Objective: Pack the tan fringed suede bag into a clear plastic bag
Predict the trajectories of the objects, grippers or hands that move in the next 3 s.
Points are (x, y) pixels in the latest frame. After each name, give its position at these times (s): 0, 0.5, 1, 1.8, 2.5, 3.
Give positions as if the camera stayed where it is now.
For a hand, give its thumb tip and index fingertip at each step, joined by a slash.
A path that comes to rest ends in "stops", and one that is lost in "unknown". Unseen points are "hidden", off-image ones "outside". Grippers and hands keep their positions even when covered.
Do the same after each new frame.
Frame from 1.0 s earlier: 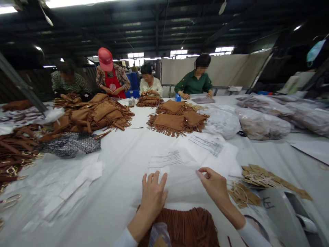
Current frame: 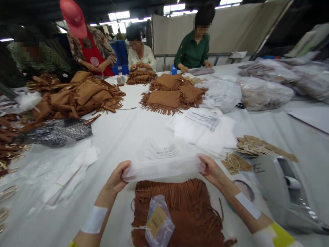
clear plastic bag with printed text: (163, 160) (168, 157) (171, 166) (171, 168) (171, 175) (172, 193)
left hand: (132, 163)/(130, 167) (133, 182)/(136, 185) (136, 194)/(135, 195) (141, 190)/(135, 193) (135, 209)/(132, 216) (130, 232)/(132, 234)
right hand: (198, 155)/(203, 161) (203, 180)/(202, 183) (211, 196)/(209, 196) (209, 199)/(211, 197) (209, 200)/(217, 204) (212, 219)/(220, 224)

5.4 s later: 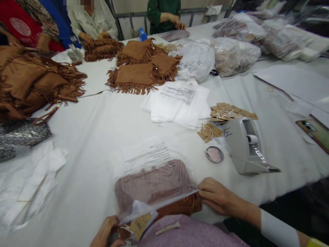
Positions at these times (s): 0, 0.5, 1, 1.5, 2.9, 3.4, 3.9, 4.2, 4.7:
tan fringed suede bag: (157, 194) (151, 173) (141, 155) (143, 177) (141, 181) (141, 169) (140, 167) (136, 173) (134, 176)
clear plastic bag with printed text: (153, 178) (154, 171) (148, 159) (150, 177) (149, 184) (145, 179) stops
left hand: (123, 236)/(121, 225) (117, 211)/(117, 216) (114, 177)/(110, 187) (110, 203)/(106, 206) (151, 193)/(155, 192) (99, 230)/(107, 227) (94, 242)/(96, 242) (97, 162)/(102, 168) (124, 197)/(111, 173)
right hand: (203, 200)/(199, 197) (193, 186)/(194, 189) (181, 160)/(180, 163) (194, 192)/(189, 185) (148, 178)/(140, 174) (147, 168)/(136, 166) (149, 166)/(136, 164) (149, 166)/(136, 164) (148, 168)/(133, 166)

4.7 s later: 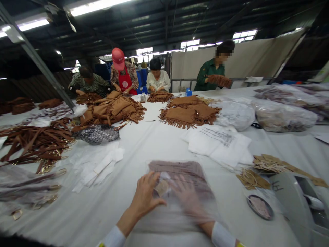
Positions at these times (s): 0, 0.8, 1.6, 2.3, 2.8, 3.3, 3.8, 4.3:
clear plastic bag with printed text: (177, 197) (175, 196) (177, 202) (179, 204) (177, 204) (178, 201) (176, 204) (176, 205)
left hand: (164, 198)/(157, 175) (162, 211)/(163, 192) (214, 206)/(220, 200) outside/(227, 237) outside/(190, 238) (182, 233)/(180, 210) (166, 231)/(169, 236) (173, 237)/(175, 217)
right hand: (179, 192)/(169, 182) (175, 192)/(168, 182) (228, 231)/(218, 217) outside outside (231, 246)/(222, 235) (219, 242)/(212, 227) (194, 230)/(186, 218)

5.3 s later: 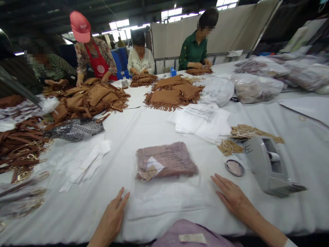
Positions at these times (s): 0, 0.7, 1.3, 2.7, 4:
tan fringed suede bag: (166, 162) (168, 173) (166, 177) (164, 184) (164, 184)
clear plastic bag with printed text: (167, 178) (167, 189) (167, 181) (164, 188) (165, 187)
left hand: (119, 208)/(128, 193) (131, 210)/(142, 206) (131, 185)/(136, 190) (183, 206)/(189, 196) (186, 202)/(190, 191)
right hand: (218, 189)/(212, 177) (208, 212)/(196, 206) (202, 176)/(204, 188) (198, 178)/(202, 185) (310, 200)/(300, 203)

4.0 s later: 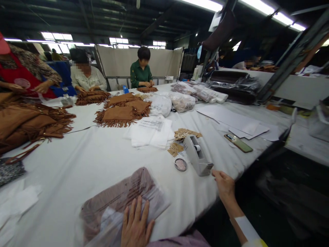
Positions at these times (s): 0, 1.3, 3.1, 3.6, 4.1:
piece of clear tape: (211, 171) (141, 190) hidden hidden hidden
piece of clear tape: hidden hidden hidden (211, 164) (207, 174)
left hand: (147, 215)/(148, 201) (152, 216)/(149, 199) (105, 241)/(103, 225) unknown
right hand: (214, 168)/(212, 173) (144, 193)/(145, 195) (197, 159)/(200, 155) (214, 160)/(213, 162) (210, 174)/(208, 179)

